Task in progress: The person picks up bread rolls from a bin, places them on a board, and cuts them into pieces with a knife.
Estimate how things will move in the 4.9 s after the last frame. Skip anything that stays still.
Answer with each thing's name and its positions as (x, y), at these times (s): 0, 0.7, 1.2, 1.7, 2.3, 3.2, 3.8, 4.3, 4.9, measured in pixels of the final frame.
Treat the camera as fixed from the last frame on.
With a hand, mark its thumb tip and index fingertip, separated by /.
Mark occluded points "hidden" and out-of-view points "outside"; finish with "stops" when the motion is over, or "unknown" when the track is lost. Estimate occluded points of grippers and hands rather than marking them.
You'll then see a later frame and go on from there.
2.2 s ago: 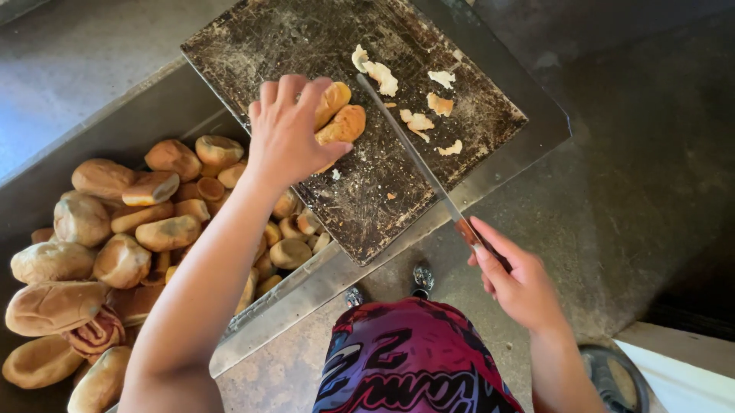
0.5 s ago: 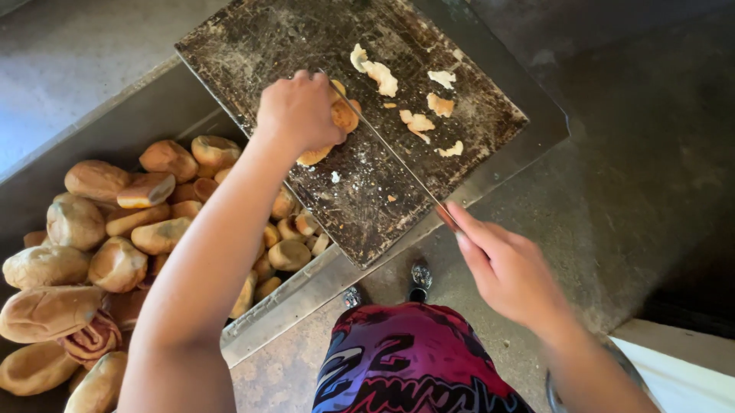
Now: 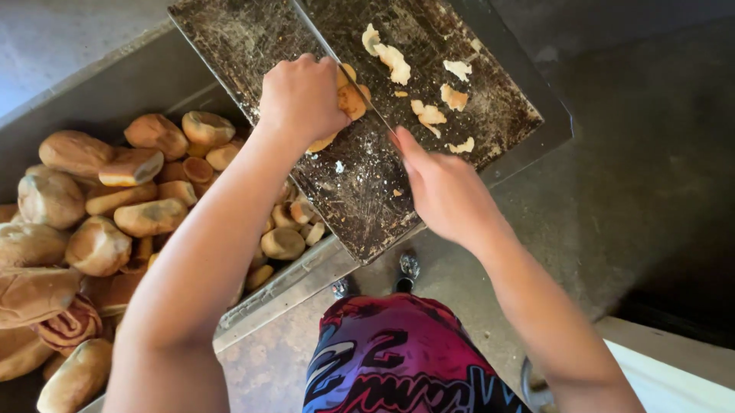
serrated bread knife: (358, 89) (415, 168) (346, 91) (459, 210) (405, 173) (469, 205) (375, 149) (419, 211) (401, 192)
left hand: (339, 119)/(321, 83) (343, 124)/(314, 97) (341, 125)/(316, 103) (342, 121)/(310, 99) (332, 122)/(308, 106) (342, 125)/(302, 101) (326, 131)/(298, 108) (325, 130)/(299, 104) (333, 148)/(290, 127)
right hand: (409, 170)/(399, 128) (471, 254)/(465, 211) (397, 168)/(386, 125) (524, 305)/(519, 262) (456, 247)/(447, 206) (548, 309)/(542, 259) (430, 230)/(419, 186) (480, 296)/(471, 251) (456, 273)/(449, 230)

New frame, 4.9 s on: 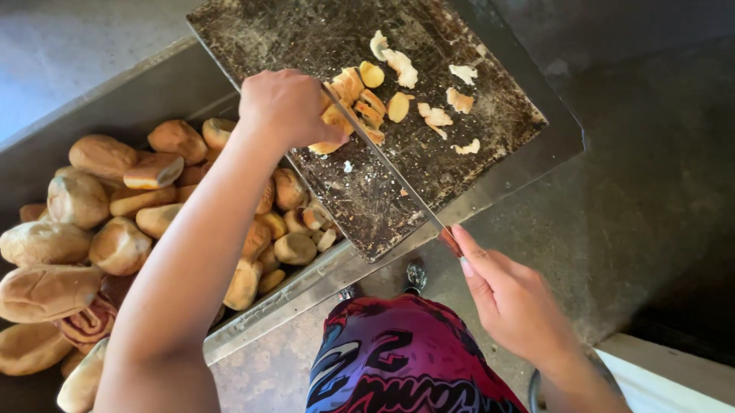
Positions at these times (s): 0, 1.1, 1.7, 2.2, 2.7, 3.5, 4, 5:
serrated bread knife: (408, 187) (410, 185) (320, 104) (465, 213) (397, 196) (446, 237) (397, 202) (435, 252)
left hand: (343, 145)/(301, 125) (334, 147)/(287, 127) (330, 142)/(296, 125) (331, 141)/(291, 136) (325, 155)/(298, 132) (321, 148)/(296, 131) (322, 153)/(292, 116) (316, 146)/(293, 131)
right hand: (462, 267)/(455, 225) (478, 282)/(473, 237) (377, 180)/(366, 138) (539, 312)/(530, 263) (457, 275)/(447, 232) (527, 324)/(512, 274) (460, 282)/(448, 237) (518, 329)/(499, 278)

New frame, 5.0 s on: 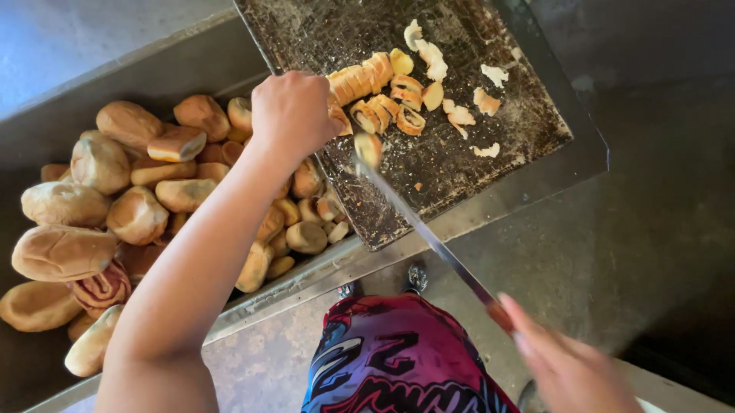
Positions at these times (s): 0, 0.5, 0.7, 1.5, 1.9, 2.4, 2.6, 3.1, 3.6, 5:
serrated bread knife: (442, 250) (406, 192) (399, 191) (444, 224) (513, 198) (473, 192) (486, 183) (431, 178) (383, 162) (380, 203)
pair of yellow filled rolls: (370, 96) (374, 97) (370, 100) (368, 103) (388, 102) (377, 113) (376, 119) (350, 110) (316, 103) (329, 145)
left hand: (335, 128)/(314, 110) (336, 134)/(309, 105) (334, 134)/(311, 108) (331, 132)/(311, 108) (360, 78)/(366, 45) (383, 75)/(384, 78) (373, 89)/(370, 86) (294, 82)/(279, 60) (248, 73)/(238, 63) (285, 91)/(284, 89)
right hand: (517, 338)/(504, 284) (460, 282)/(453, 235) (451, 278)/(445, 232) (525, 324)/(518, 275) (550, 299)/(552, 257) (524, 293)/(528, 251) (527, 279)/(530, 239) (463, 257)/(465, 216) (416, 235)/(419, 190) (421, 295)/(418, 249)

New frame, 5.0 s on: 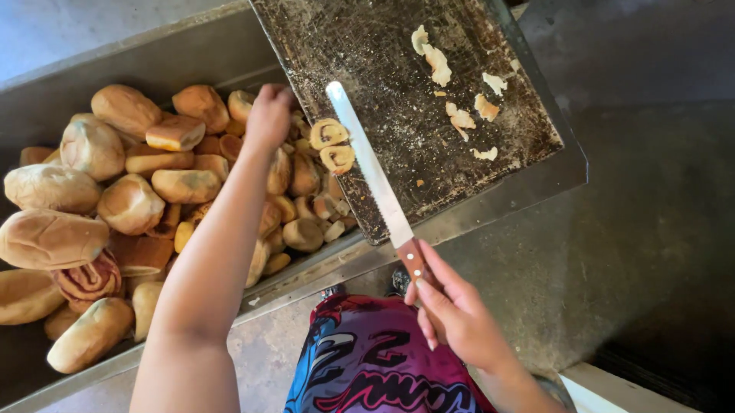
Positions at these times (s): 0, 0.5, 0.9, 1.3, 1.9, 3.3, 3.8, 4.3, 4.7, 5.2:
serrated bread knife: (385, 197) (379, 186) (436, 182) (489, 175) (522, 155) (552, 172) (560, 140) (520, 167) (598, 131) (566, 99)
pair of yellow filled rolls: (328, 142) (301, 131) (301, 131) (301, 131) hidden hidden hidden hidden hidden hidden
round golden bun: hidden hidden hidden (317, 187) (381, 149) stops
pale oval roll: (241, 106) (241, 106) (241, 106) (241, 106) (241, 106) (241, 106) (241, 106) (242, 105) (273, 79) outside
small brown roll: hidden hidden hidden hidden hidden hidden hidden hidden (238, 53) outside
left hand: (289, 86)/(286, 84) (284, 138)/(283, 125) (358, 180)/(356, 160) (315, 181)/(314, 159) (321, 99)/(318, 88) unknown
right hand: (424, 287)/(420, 243) (422, 283)/(419, 235) (456, 285)/(463, 233) (501, 279)/(510, 231) (528, 258)/(540, 211) (545, 269)/(562, 229) (538, 247)/(557, 205) (513, 260)/(529, 221) (586, 229)/(600, 189) (579, 178)/(580, 142)

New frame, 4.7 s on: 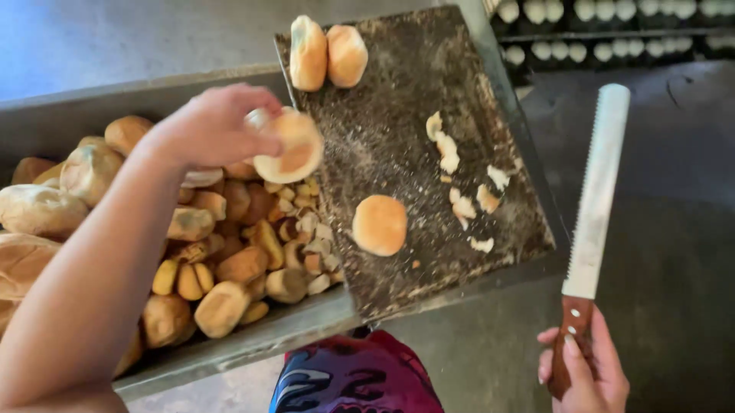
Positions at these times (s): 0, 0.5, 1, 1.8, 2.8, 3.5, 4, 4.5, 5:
serrated bread knife: (588, 247) (561, 208) (538, 235) (517, 299) (495, 302) (512, 248) (499, 185) (519, 225) (527, 282)
pale oval roll: (288, 147) (434, 26) (434, 76) (434, 76) (434, 76) (434, 76) hidden hidden hidden
small brown roll: (260, 120) (366, 19) (404, 41) hidden hidden (382, 56) stops
wrinkled round bun: hidden hidden hidden hidden hidden (330, 175) (391, 126) (342, 125) (342, 125)
pale bun with browned base: hidden hidden hidden hidden hidden (362, 134) (417, 91) stops
left hand: (283, 149)/(283, 114) (440, 38)/(430, 9) (418, 67)/(397, 32) (290, 229)/(302, 211) (321, 260)/(345, 246) (317, 212)/(354, 156) (354, 157)/(404, 112) (269, 176)/(266, 163) (288, 193)/(311, 173)
right hand: (569, 342)/(585, 302) (567, 287)/(570, 251) (542, 311)/(549, 277) (474, 389)/(503, 353) (457, 392)/(489, 356) (519, 318)/(523, 281) (510, 241)/(518, 206) (523, 321)/(535, 280) (510, 376)/(532, 342)

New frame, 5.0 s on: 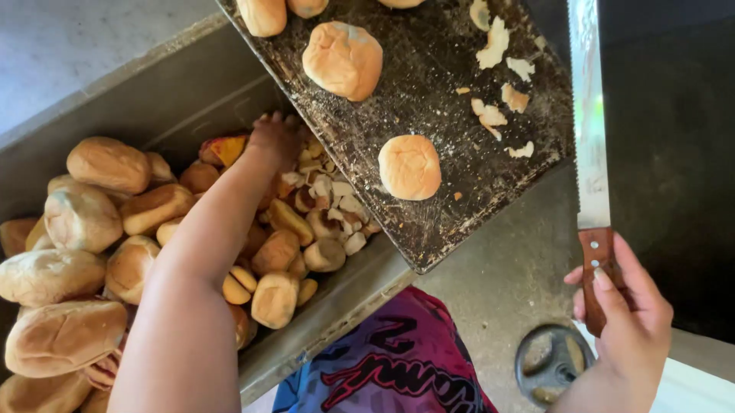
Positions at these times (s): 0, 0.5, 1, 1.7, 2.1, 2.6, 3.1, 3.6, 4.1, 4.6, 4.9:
serrated bread knife: (591, 172) (590, 161) (619, 146) (571, 121) (625, 107) (616, 117) (601, 115) (604, 126) (604, 132) (534, 173) (505, 241)
orange rectangular cake: hidden hidden (239, 129) (428, 57) (419, 43) stops
two small yellow cakes: hidden hidden (271, 141) (468, 68) (455, 88) stops
small brown and yellow cakes: hidden hidden hidden hidden hidden hidden hidden hidden (309, 189) (289, 163) (282, 94)
left hand: (289, 161)/(304, 130) (287, 162)/(297, 138) (279, 182)/(292, 123) (464, 92)/(471, 26) (285, 150)/(281, 134) (290, 136)/(290, 122) (327, 194)/(317, 185) (350, 225)/(312, 188) (325, 203)/(307, 191) (294, 184)/(267, 175) (297, 138)/(287, 101)
right hand: (596, 274)/(610, 233) (599, 264)/(612, 222) (627, 250)/(639, 205) (588, 217)/(595, 176) (618, 204)/(626, 167) (613, 215)/(618, 179) (606, 217)/(606, 178) (607, 226)/(608, 187) (607, 230)/(607, 191) (594, 269)/(596, 217) (591, 316)/(575, 271)

